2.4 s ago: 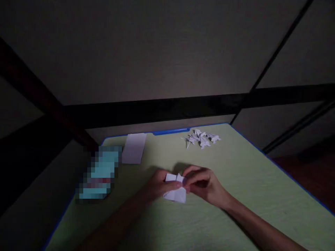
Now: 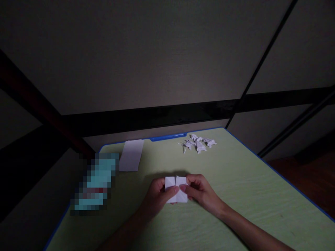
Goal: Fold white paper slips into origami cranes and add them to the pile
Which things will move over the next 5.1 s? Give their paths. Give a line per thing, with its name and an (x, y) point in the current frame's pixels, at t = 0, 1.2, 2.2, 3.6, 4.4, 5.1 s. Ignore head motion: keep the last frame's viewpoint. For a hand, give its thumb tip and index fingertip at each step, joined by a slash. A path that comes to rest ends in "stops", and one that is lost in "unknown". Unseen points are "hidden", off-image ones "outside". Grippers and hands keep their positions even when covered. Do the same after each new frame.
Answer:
partly folded white origami paper: (176, 190) (178, 188) (183, 198) (178, 188) (174, 189) (176, 191)
left hand: (181, 188)/(179, 189) (179, 185)/(179, 191) (183, 201)/(179, 203) (179, 187)/(177, 191) (178, 187)/(176, 192) (177, 189)/(178, 193)
right hand: (179, 185)/(189, 195) (180, 184)/(186, 194) (184, 189)/(192, 198) (179, 193)/(179, 177) (182, 187)/(177, 187) (180, 181)/(181, 184)

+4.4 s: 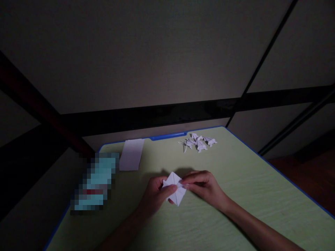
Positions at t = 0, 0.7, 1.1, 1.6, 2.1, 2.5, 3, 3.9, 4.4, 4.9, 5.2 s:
partly folded white origami paper: (175, 188) (177, 191) (176, 191) (176, 190) (176, 191) (177, 191) (176, 193) (177, 197) (177, 191) stops
right hand: (183, 187)/(179, 186) (181, 180)/(182, 183) (180, 182)/(182, 184) (181, 182)/(185, 184) (181, 181)/(187, 185) (181, 180)/(186, 184) (180, 181)/(184, 186) (181, 188)/(192, 200) (183, 183)/(189, 196) (181, 187)/(188, 197) (181, 188)/(189, 198)

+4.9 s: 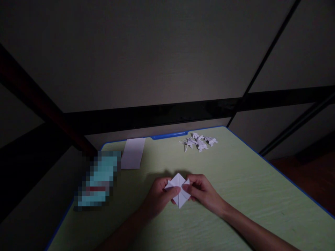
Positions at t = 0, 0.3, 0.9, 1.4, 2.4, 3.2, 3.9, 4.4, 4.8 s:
partly folded white origami paper: (179, 190) (179, 190) (180, 192) (178, 193) (175, 180) (175, 180) (174, 182) stops
left hand: (182, 188)/(181, 192) (182, 189)/(180, 192) (181, 191)/(181, 195) (181, 193)/(179, 196) (180, 184)/(179, 185) (179, 183)/(177, 187) (176, 183)/(176, 188) (177, 183)/(174, 186) (179, 183)/(178, 185)
right hand: (182, 185)/(189, 195) (182, 186)/(189, 196) (182, 187)/(191, 197) (182, 186)/(191, 198) (182, 182)/(186, 177) (182, 184)/(183, 186) (183, 186)/(183, 189) (184, 189)/(179, 192) (185, 188)/(181, 191)

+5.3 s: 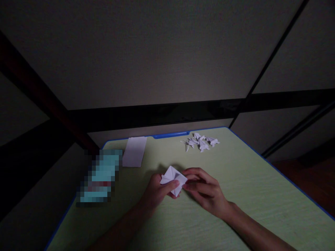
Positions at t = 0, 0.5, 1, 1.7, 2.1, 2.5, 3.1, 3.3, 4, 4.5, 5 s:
partly folded white origami paper: (173, 181) (174, 179) (176, 180) (174, 178) (174, 179) (175, 180) (177, 187) (178, 181) (180, 190) (184, 190) (178, 186)
left hand: (180, 182)/(179, 186) (178, 179)/(178, 182) (181, 181)/(180, 187) (181, 178)/(179, 183) (181, 180)/(179, 183) (181, 182)/(178, 184) (183, 188)/(178, 186) (183, 183)/(180, 184) (182, 182)/(180, 186) (184, 185)/(182, 187) (175, 174)/(170, 186)
right hand: (188, 189)/(182, 194) (182, 178)/(186, 186) (185, 180)/(185, 183) (184, 178)/(185, 182) (183, 180)/(186, 184) (181, 180)/(189, 187) (182, 186)/(190, 194) (185, 180)/(192, 190) (183, 190)/(191, 199) (186, 180)/(192, 188) (178, 193)/(186, 196)

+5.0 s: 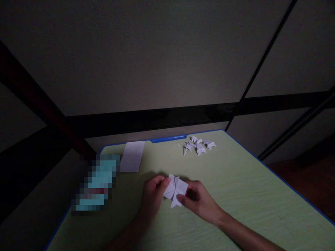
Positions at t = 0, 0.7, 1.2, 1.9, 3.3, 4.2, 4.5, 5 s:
partly folded white origami paper: (175, 190) (180, 190) (178, 185) (182, 196) (179, 183) (179, 182) (177, 183) (179, 188)
left hand: (172, 178)/(168, 191) (180, 186)/(177, 192) (178, 185)/(176, 187) (182, 196)/(182, 197) (179, 189)/(175, 178) (175, 186)/(174, 191) (174, 183)/(172, 188) (180, 188)/(177, 186)
right hand: (175, 197)/(183, 201) (180, 184)/(188, 191) (182, 181)/(188, 191) (185, 192)/(183, 198) (182, 183)/(185, 191) (183, 185)/(181, 179) (180, 188)/(179, 188) (183, 181)/(187, 193)

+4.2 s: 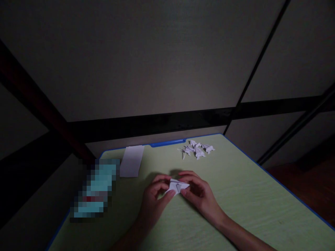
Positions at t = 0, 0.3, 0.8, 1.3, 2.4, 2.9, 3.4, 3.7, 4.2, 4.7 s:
partly folded white origami paper: (177, 187) (176, 188) (178, 192) (176, 191) (173, 195) (173, 193) (174, 191) (177, 185) (173, 187) (173, 185)
left hand: (174, 191)/(172, 195) (172, 188)/(171, 192) (179, 192)/(176, 191) (177, 193)/(173, 189) (176, 190)/(173, 194) (173, 186)/(174, 189) (173, 185)/(173, 186) (173, 187)/(172, 189) (175, 188)/(174, 191) (175, 186)/(174, 188)
right hand: (181, 189)/(180, 183) (178, 192)/(178, 192) (181, 185)/(185, 198) (180, 189)/(185, 195) (180, 190)/(183, 199) (175, 198)/(187, 201) (179, 188)/(186, 195) (181, 184)/(184, 188) (176, 194)/(181, 191) (177, 197)/(182, 188)

